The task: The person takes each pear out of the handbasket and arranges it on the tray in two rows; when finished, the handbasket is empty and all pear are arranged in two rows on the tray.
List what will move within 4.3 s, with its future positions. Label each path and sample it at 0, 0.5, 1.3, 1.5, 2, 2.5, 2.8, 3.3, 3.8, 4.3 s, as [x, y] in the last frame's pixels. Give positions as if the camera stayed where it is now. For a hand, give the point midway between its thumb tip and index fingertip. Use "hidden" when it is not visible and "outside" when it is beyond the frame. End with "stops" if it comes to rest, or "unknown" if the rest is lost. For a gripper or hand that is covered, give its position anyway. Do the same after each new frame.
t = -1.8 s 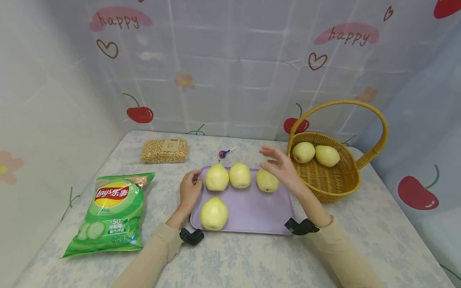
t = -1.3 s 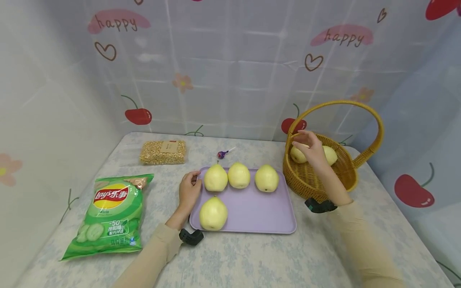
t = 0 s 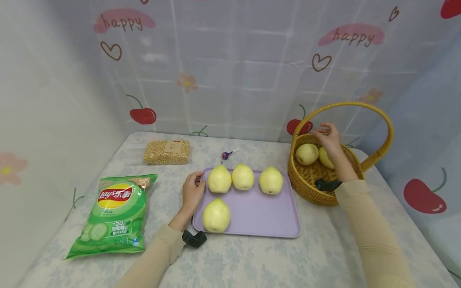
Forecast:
pale yellow pear: [307, 154] [307, 154] [307, 154] [307, 154] [306, 156] [307, 153] [313, 149] [321, 145] [312, 154] [285, 177]
right hand: [319, 127] [313, 134] [308, 141] [309, 143] [305, 147] [306, 143] [314, 138] [323, 132] [314, 141] [284, 167]

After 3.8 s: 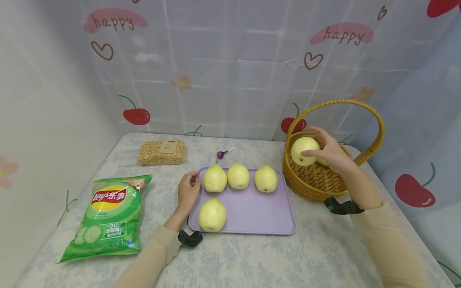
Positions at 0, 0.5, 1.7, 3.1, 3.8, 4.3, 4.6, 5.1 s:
pale yellow pear: [305, 151] [279, 174] [245, 213] stops
right hand: [307, 139] [279, 164] [241, 204] [242, 200] [259, 178] [293, 138] [312, 125] [330, 121]

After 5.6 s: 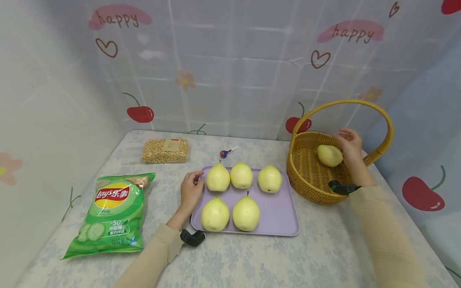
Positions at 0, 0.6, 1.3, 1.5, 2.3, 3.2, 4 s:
pale yellow pear: [330, 156] [330, 156] [330, 156] [329, 156] [322, 158] [329, 146] [312, 163]
right hand: [339, 132] [340, 137] [333, 141] [332, 143] [326, 148] [334, 136] [316, 151]

